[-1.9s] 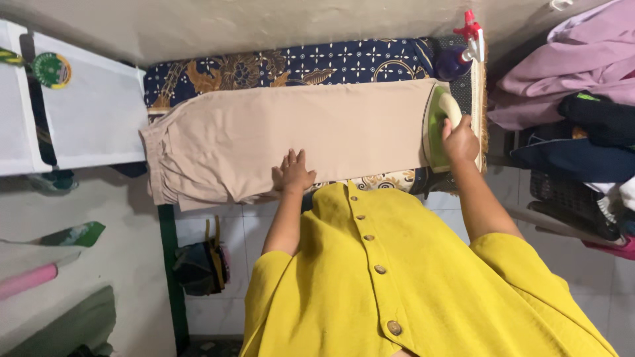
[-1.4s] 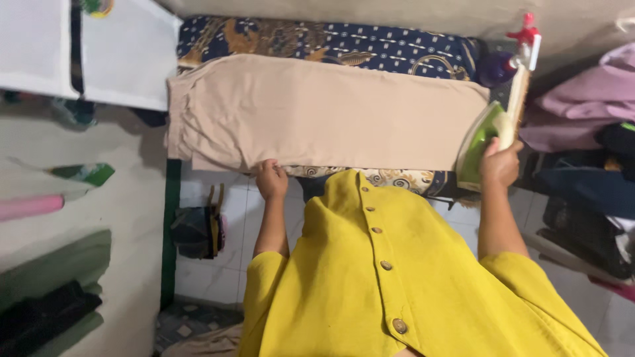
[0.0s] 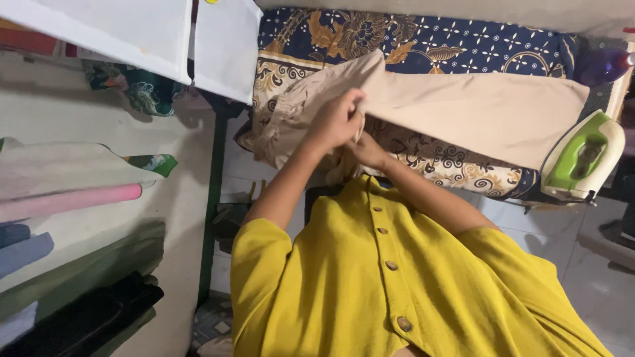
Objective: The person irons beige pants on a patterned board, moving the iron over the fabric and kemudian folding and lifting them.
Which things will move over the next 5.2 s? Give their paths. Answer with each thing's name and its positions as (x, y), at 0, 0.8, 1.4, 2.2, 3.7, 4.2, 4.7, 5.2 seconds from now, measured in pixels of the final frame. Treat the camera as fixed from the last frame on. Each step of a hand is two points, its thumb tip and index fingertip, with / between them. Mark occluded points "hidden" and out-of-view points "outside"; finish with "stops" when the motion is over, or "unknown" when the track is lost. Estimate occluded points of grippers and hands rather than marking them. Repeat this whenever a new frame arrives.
beige pants: (402, 107) (400, 148) (344, 115) (348, 97) outside (401, 88) (398, 93) (391, 88)
left hand: (359, 113)/(362, 97) (318, 97)/(329, 98) (223, 124)/(251, 105) (181, 130)/(219, 83) outside (252, 107)/(252, 104) (284, 121)/(290, 122) (243, 62)/(251, 56)
right hand: (339, 138)/(334, 137) (354, 188)/(340, 181) (344, 72)/(325, 62) (446, 132)/(451, 136) outside (482, 158)/(482, 155) (486, 142)/(480, 141) (580, 115)/(570, 116)

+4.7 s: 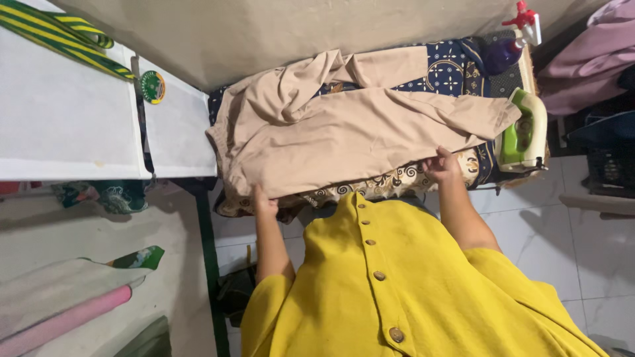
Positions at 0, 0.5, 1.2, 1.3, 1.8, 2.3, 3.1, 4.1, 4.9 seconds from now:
green and cream iron: (524, 132) (524, 132) (524, 132) (524, 132) (524, 132) (524, 132) (502, 127) (392, 162) (428, 137)
beige pants: (337, 129) (324, 131) (345, 113) (350, 107) (341, 111) (331, 127) (313, 139) (293, 143) (285, 140)
left hand: (252, 177)/(260, 176) (196, 141)/(203, 133) (182, 122)/(184, 118) (178, 112)/(180, 109) (195, 151)/(199, 146) (281, 173)/(279, 180) (265, 190)/(272, 193) (295, 192)/(290, 191) (309, 186)/(290, 173)
right hand: (439, 142)/(434, 143) (508, 97)/(500, 100) (559, 65)/(554, 68) (563, 55)/(555, 55) (514, 121)/(515, 119) (496, 136)/(495, 139) (489, 149)/(515, 133) (408, 169)/(421, 163) (438, 143)/(454, 141)

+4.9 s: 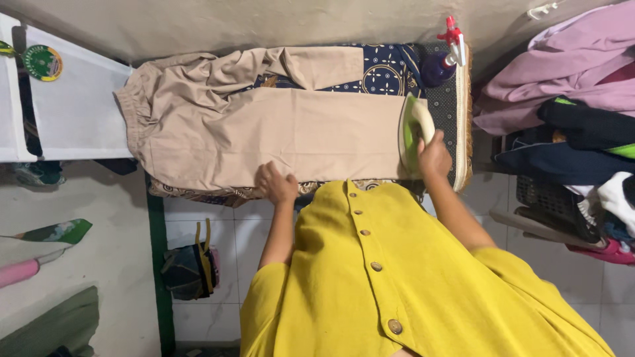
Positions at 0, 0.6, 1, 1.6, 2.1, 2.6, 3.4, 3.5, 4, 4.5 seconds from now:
green and cream iron: (417, 133) (421, 138) (358, 178) (386, 180) (336, 194) (348, 176) (335, 163) (319, 166) (387, 159) (359, 171)
beige pants: (266, 125) (264, 128) (265, 130) (273, 131) (288, 129) (296, 124) stops
left hand: (289, 175)/(269, 160) (282, 180)/(265, 175) (264, 179)/(267, 183) (260, 178)/(262, 175) (255, 173)/(257, 171) (245, 172)/(250, 169) (235, 168)/(242, 168) stops
right hand: (421, 140)/(436, 139) (438, 144)/(453, 137) (399, 168)/(396, 153) (434, 163)/(429, 151) (381, 177)/(375, 167) (378, 170)/(377, 157) (361, 161)/(357, 152) (349, 162)/(346, 154) (417, 154)/(415, 147) (384, 166)/(384, 155)

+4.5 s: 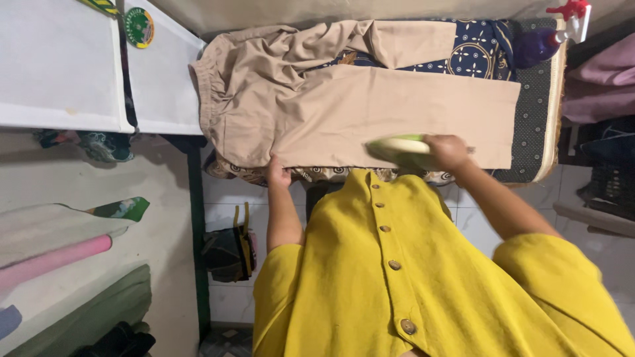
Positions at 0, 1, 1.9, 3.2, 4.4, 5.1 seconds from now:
green and cream iron: (407, 152) (445, 125) (387, 139) (379, 111) (431, 99) (449, 97)
beige pants: (337, 105) (340, 107) (339, 103) (340, 93) (351, 89) (351, 89)
left hand: (272, 147)/(279, 147) (273, 145)/(281, 145) (273, 144)/(280, 144) (275, 142)/(279, 142) (359, 152)/(353, 133) (363, 151)/(351, 135)
right hand: (423, 153)/(424, 142) (458, 130)/(463, 121) (394, 138)/(408, 136) (380, 116)/(396, 94) (430, 102)/(451, 81) (451, 98)/(472, 78)

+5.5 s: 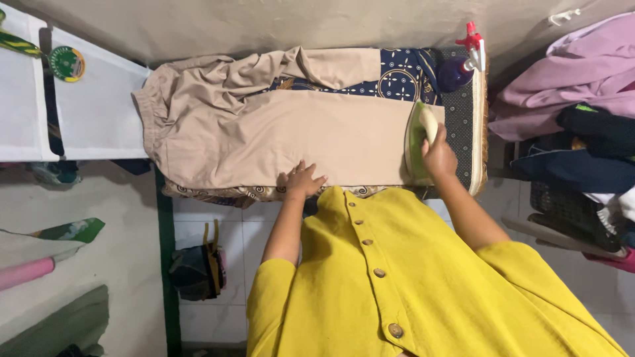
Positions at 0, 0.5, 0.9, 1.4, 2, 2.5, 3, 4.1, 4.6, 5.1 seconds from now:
green and cream iron: (422, 141) (442, 147) (449, 140) (357, 172) (374, 164) (354, 163) (292, 170) (316, 167) (304, 160) (256, 149)
beige pants: (283, 129) (283, 129) (283, 129) (260, 149) (257, 150) (263, 141) (275, 129) (277, 124) (277, 122) (275, 115)
left hand: (326, 178)/(313, 164) (326, 177)/(313, 163) (299, 175)/(289, 168) (267, 177)/(271, 181) (262, 177)/(263, 177) (231, 176)/(233, 175) (208, 173)/(216, 172) (194, 172)/(205, 166) (180, 172)/(189, 166) (177, 172)/(186, 164)
right hand: (426, 142)/(442, 124) (446, 149)/(467, 132) (453, 147)/(470, 125) (364, 177)/(363, 163) (384, 166)/(383, 150) (362, 167)/(364, 153) (304, 175)/(300, 162) (327, 174)/(323, 159) (315, 164)/(314, 150) (255, 157)/(256, 136)

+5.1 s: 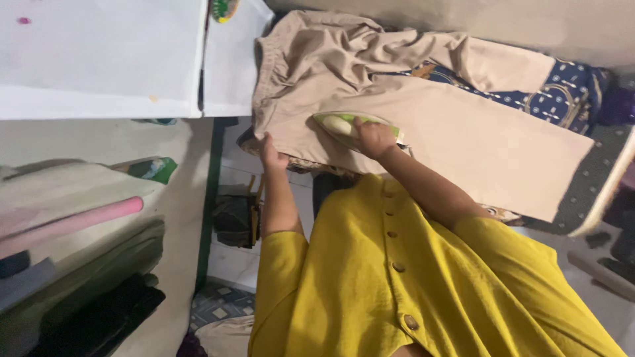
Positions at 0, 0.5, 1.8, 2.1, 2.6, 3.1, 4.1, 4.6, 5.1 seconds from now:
green and cream iron: (352, 131) (351, 147) (377, 125) (400, 141) (411, 134) (434, 152) (417, 136) (387, 101) (375, 99)
left hand: (265, 129)/(273, 122) (286, 131)/(275, 130) (346, 149)/(343, 125) (349, 147)/(347, 122) (353, 129)/(347, 123) (364, 59)/(364, 62) (309, 125)/(297, 112) (289, 105)/(262, 94) (295, 87)/(263, 78)
right hand: (350, 139)/(356, 117) (355, 153)/(353, 137) (376, 134)/(387, 121) (405, 152)/(414, 139) (419, 140)/(430, 133) (442, 166)/(451, 159) (420, 137)/(433, 138) (385, 100)/(400, 100) (370, 103)/(384, 102)

